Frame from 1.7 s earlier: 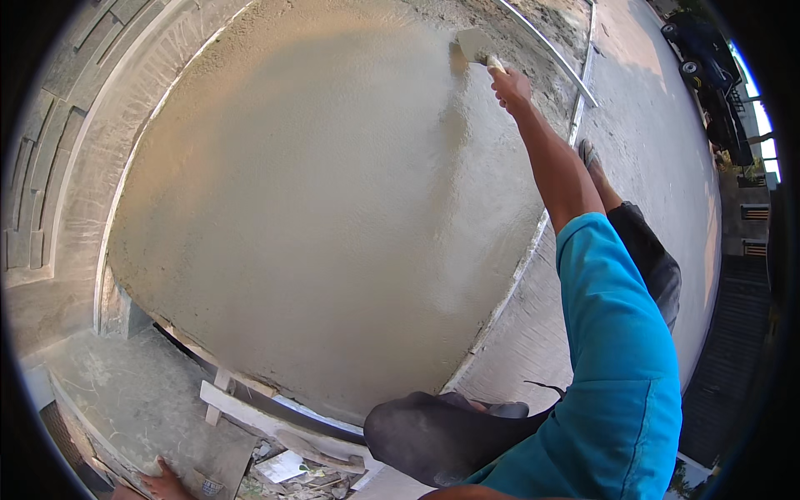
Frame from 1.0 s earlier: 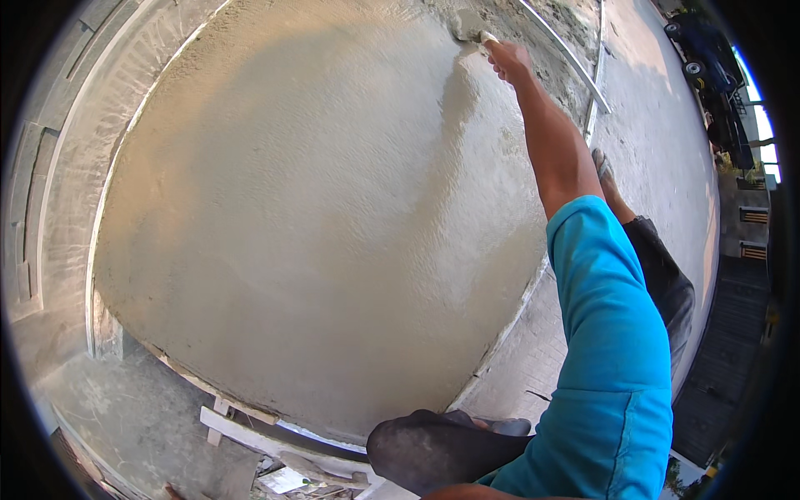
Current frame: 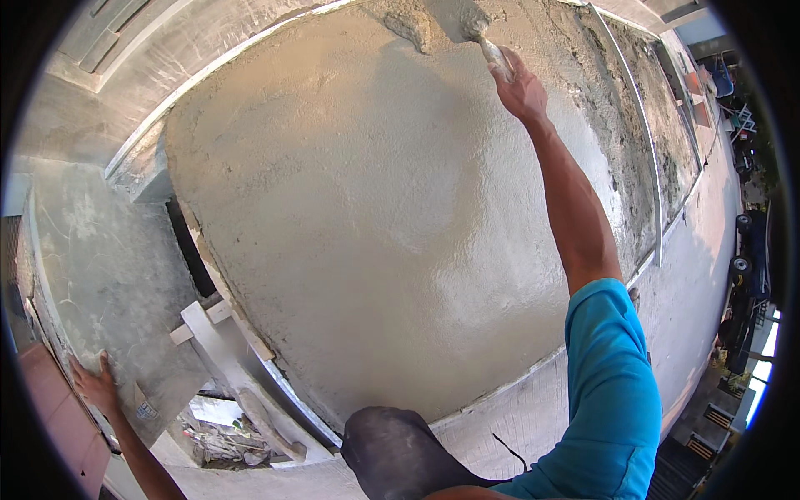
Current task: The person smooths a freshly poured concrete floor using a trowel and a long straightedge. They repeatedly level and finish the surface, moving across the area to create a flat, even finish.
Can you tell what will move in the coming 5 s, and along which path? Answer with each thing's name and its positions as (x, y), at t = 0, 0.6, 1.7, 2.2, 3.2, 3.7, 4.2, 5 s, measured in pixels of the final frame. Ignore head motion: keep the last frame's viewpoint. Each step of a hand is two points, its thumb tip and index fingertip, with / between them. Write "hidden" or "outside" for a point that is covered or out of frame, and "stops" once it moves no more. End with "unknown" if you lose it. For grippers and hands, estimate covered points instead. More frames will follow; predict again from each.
metal trowel with wooden handle: (475, 27) (494, 19) (460, 10) (397, 12) (262, 76) (380, 21) (348, 24) (266, 73)
right hand: (493, 66)/(505, 50) (493, 35)/(502, 37) (472, 22)/(486, 16) (414, 26)/(429, 14) (287, 91)/(297, 71) (394, 37)/(411, 23) (365, 41)/(383, 26) (284, 91)/(297, 69)

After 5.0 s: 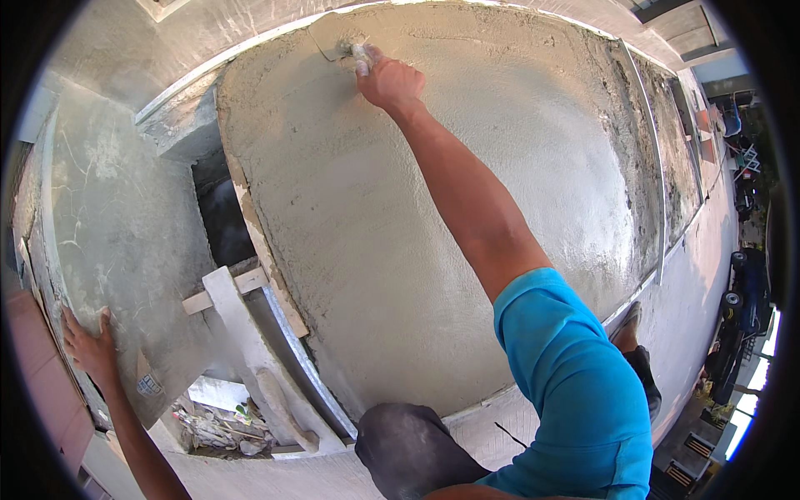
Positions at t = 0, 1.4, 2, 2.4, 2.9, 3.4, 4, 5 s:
metal trowel with wooden handle: (345, 46) (361, 73) (629, 185) (627, 152) (611, 137) (539, 99) (363, 65) (297, 94)
left hand: (95, 313)/(61, 304) (97, 314)/(64, 302) (92, 297)/(58, 290) (94, 303)/(57, 302) (76, 299)/(48, 291) (90, 300)/(57, 288) (103, 306)/(66, 289) (100, 305)/(65, 290)
right hand: (362, 67)/(374, 51) (381, 102)/(392, 82) (626, 201)/(631, 203) (626, 164)/(630, 168) (618, 151)/(617, 152) (557, 136)/(560, 130) (384, 107)/(396, 76) (330, 104)/(337, 81)

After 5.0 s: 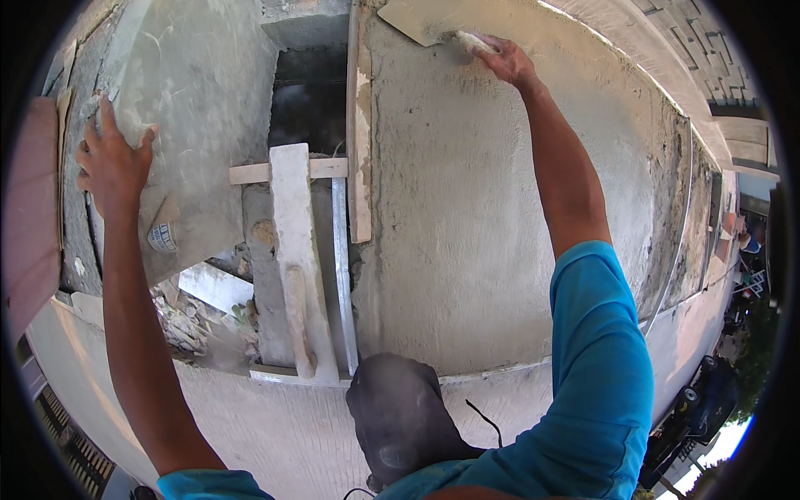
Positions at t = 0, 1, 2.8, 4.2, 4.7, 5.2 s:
metal trowel with wooden handle: (440, 30) (520, 151) (623, 202) (445, 88) (437, 117) (448, 253)
left hand: (137, 134)/(105, 99) (141, 120)/(108, 91) (125, 123)/(97, 104) unknown
right hand: (470, 51)/(476, 37) (547, 195)/(554, 181) (621, 236)/(619, 232) (475, 108)/(477, 85) (473, 129)/(476, 107) (490, 272)/(490, 250)

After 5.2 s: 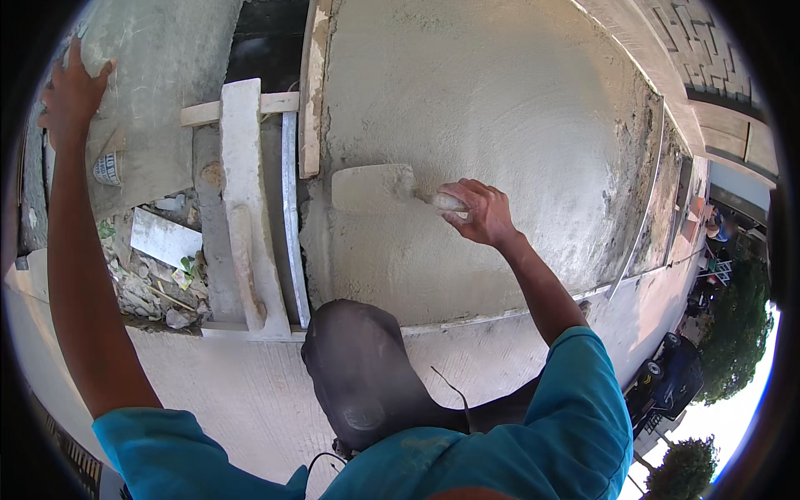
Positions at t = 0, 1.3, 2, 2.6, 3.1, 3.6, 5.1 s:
metal trowel with wooden handle: (400, 190) (613, 279) (606, 241) (601, 239) (501, 147) (532, 47) (411, 228)
long white wooden float (straightedge): (248, 210) (248, 210) (248, 210) (248, 210) (248, 210) (248, 210) (437, 160)
right hand: (445, 211)/(445, 188) (607, 295)/(603, 300) (601, 255)/(604, 254) (601, 260)/(594, 258) (521, 175)/(512, 162) (518, 93)/(543, 77) (430, 255)/(424, 239)

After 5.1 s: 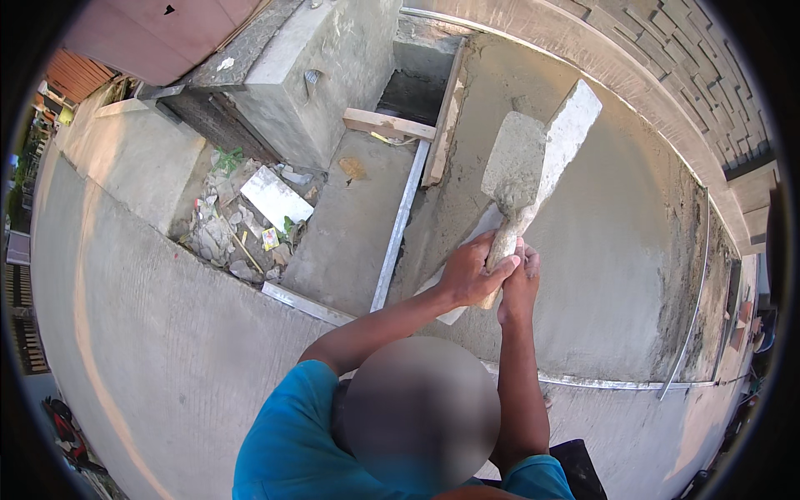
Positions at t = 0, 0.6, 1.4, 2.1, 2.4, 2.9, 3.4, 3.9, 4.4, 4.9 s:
metal trowel with wooden handle: (512, 194) (342, 5) (328, 4) (327, 2) (327, 4) (341, 3) stops
long white wooden float (straightedge): (525, 206) (626, 221) (520, 148) (625, 179) (596, 162) (509, 130) (462, 120) (469, 120) (540, 141) (545, 144)
left hand: (516, 261)/(509, 234) (351, 36)/(331, 27) (319, 32)/(311, 23) (315, 29)/(309, 17) (317, 30)/(311, 18) (334, 31)/(319, 22) (337, 30)/(324, 22) (334, 31)/(320, 23) stops
right hand: (519, 242)/(513, 243) (622, 234)/(625, 237) (526, 155)/(534, 130) (625, 164)/(640, 164) (598, 146)/(613, 144) (511, 110)/(529, 100) (464, 101)/(483, 87) (467, 100)/(482, 83) (538, 122)/(552, 106) (544, 119)/(558, 115)

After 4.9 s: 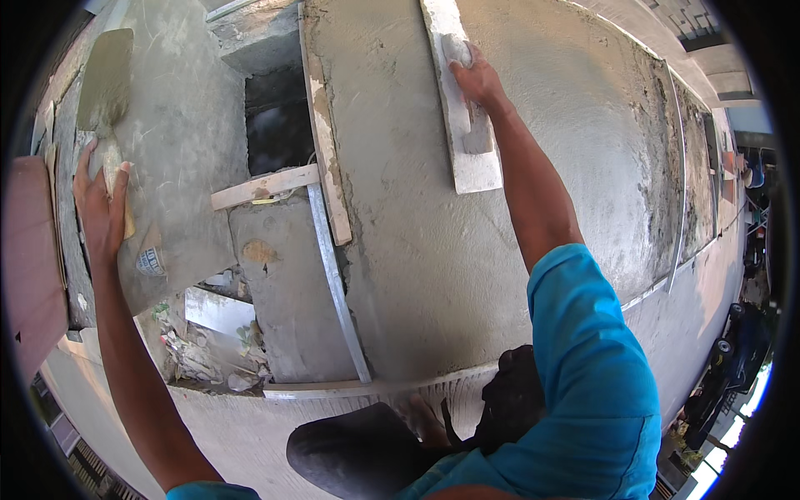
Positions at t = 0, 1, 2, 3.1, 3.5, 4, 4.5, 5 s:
long white wooden float (straightedge): (462, 82) (356, 101) (479, 136) (450, 78) (393, 83) (355, 98) (368, 152) (383, 114)
right hand: (451, 64)/(467, 45) (335, 94)/(349, 56) (464, 129)/(486, 95) (437, 53)/(452, 45) (376, 55)/(399, 41) (334, 66)/(355, 52) (355, 150)/(380, 121) (361, 95)/(383, 58)

